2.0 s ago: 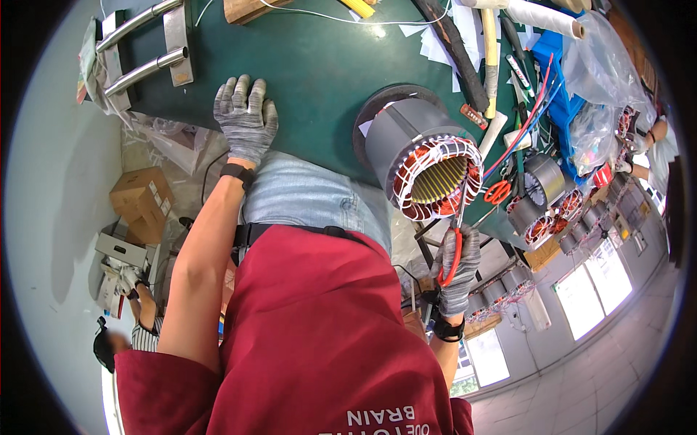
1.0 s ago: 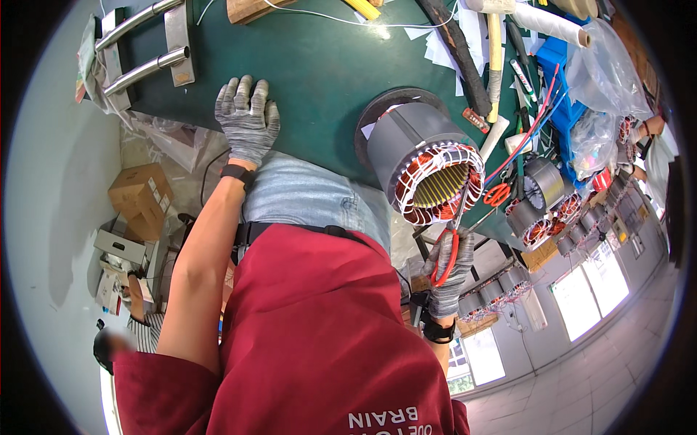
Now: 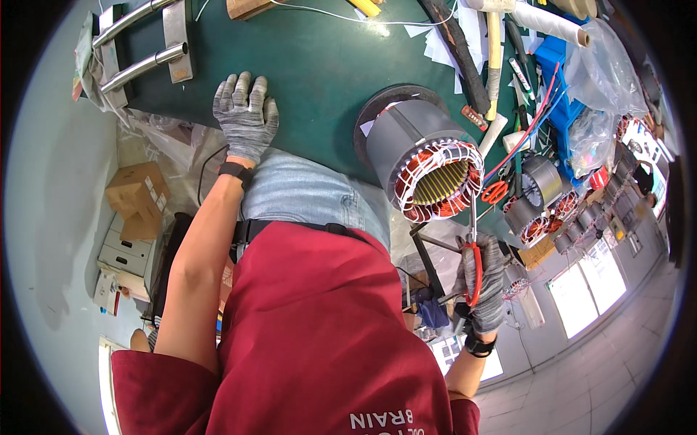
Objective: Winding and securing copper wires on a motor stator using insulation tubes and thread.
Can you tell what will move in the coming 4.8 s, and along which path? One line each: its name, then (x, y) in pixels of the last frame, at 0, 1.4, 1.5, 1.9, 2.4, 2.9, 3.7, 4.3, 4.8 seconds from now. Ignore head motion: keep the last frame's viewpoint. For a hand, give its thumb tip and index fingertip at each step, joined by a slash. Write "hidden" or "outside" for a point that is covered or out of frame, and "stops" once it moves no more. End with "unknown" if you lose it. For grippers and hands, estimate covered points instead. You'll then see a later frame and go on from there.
motor stator with copper windings: (425, 160) (440, 170) (440, 169) (439, 169) (443, 170) (438, 164) (416, 142) (423, 144) (425, 147)
large red-handled scissors: (473, 252) (480, 227) (479, 227) (479, 223) (480, 225) (486, 246) (465, 257) (482, 244) (485, 244)
left hand: (268, 100)/(264, 78) (440, 165)/(465, 130) (440, 166)/(465, 130) (437, 164)/(462, 130) (441, 163)/(464, 131) (432, 156)/(455, 129) (439, 174)/(434, 165) (445, 191)/(449, 181) (447, 187)/(451, 173)
right hand: (466, 253)/(471, 246) (492, 228)/(472, 207) (491, 228)/(472, 206) (486, 225)/(469, 203) (488, 224)/(468, 203) (481, 254)/(488, 220) (472, 254)/(448, 241) (490, 222)/(468, 233) (492, 220)/(471, 235)

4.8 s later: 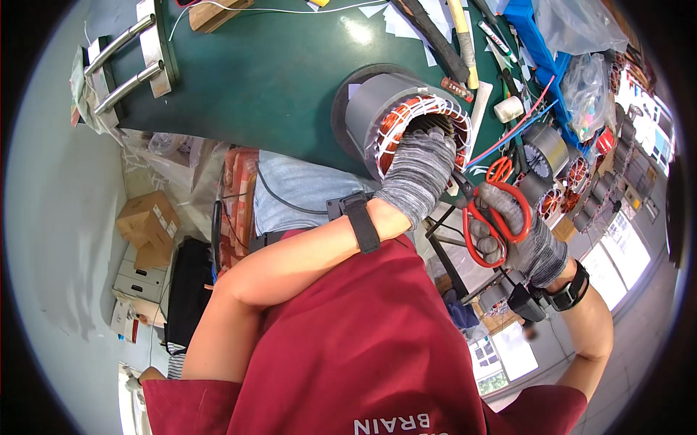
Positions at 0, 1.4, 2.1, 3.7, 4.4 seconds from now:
large red-handled scissors: (485, 209) (492, 245) (479, 213) (496, 159) (496, 159)
long white flat stick: (478, 122) (478, 122) (478, 122) (488, 141) (466, 137)
left hand: (439, 163)/(441, 148) (434, 146)/(432, 133) (230, 87)/(213, 73) (379, 97)/(381, 68) (418, 142)/(426, 122)
right hand: (489, 181)/(470, 205) (494, 232)/(470, 216) (495, 193)/(481, 208) (463, 150)/(472, 138) (443, 175)/(446, 160)

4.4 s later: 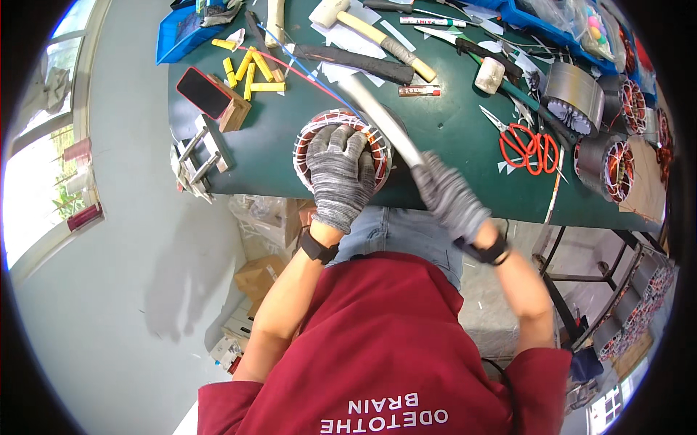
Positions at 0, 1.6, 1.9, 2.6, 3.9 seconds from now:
motor stator with copper windings: (344, 150) (350, 158) (352, 156) (349, 157) (361, 154)
long white flat stick: (390, 128) (416, 149) (414, 152) (433, 138) (362, 54)
left hand: (365, 155)/(361, 135) (306, 145)/(306, 130) (309, 160)/(300, 143) (320, 161)/(303, 131) (372, 165)/(374, 137)
right hand: (426, 179)/(425, 163) (414, 189)/(411, 173) (406, 201)/(409, 188) (442, 177)/(436, 180) (405, 54)/(404, 66)

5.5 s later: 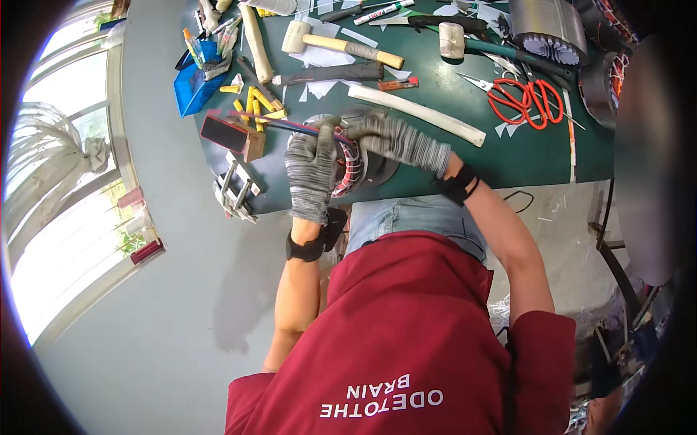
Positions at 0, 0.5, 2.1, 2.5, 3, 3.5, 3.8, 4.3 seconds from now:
motor stator with copper windings: (340, 158) (326, 157) (353, 149) (374, 146) (333, 143) (324, 139) (378, 118) (379, 143)
left hand: (327, 129)/(335, 128) (320, 160)/(319, 149) (358, 189)/(334, 168) (397, 171)/(375, 154) (323, 164)/(308, 151) (308, 169)/(310, 161) (395, 181)/(397, 169) (350, 195)/(350, 190)
right hand: (360, 146)/(347, 136) (352, 151)/(335, 142) (408, 149)/(401, 144) (415, 141)/(411, 140) (387, 125)/(392, 122) (314, 112)/(332, 106) (349, 169)/(360, 147) (445, 115)/(444, 101)

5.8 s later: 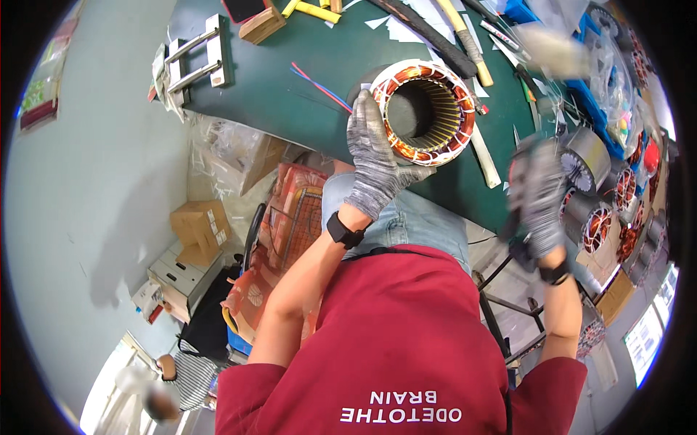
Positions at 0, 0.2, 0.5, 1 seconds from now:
white mallet with green handle: (550, 76) (496, 75) (435, 149) (463, 90)
left hand: (430, 172)/(366, 96) (423, 169)/(359, 97) (421, 170)/(362, 94) (409, 182)/(365, 91)
right hand: (520, 167)/(518, 159) (525, 165)/(520, 158) (486, 191)/(482, 174) (517, 135)/(507, 122)

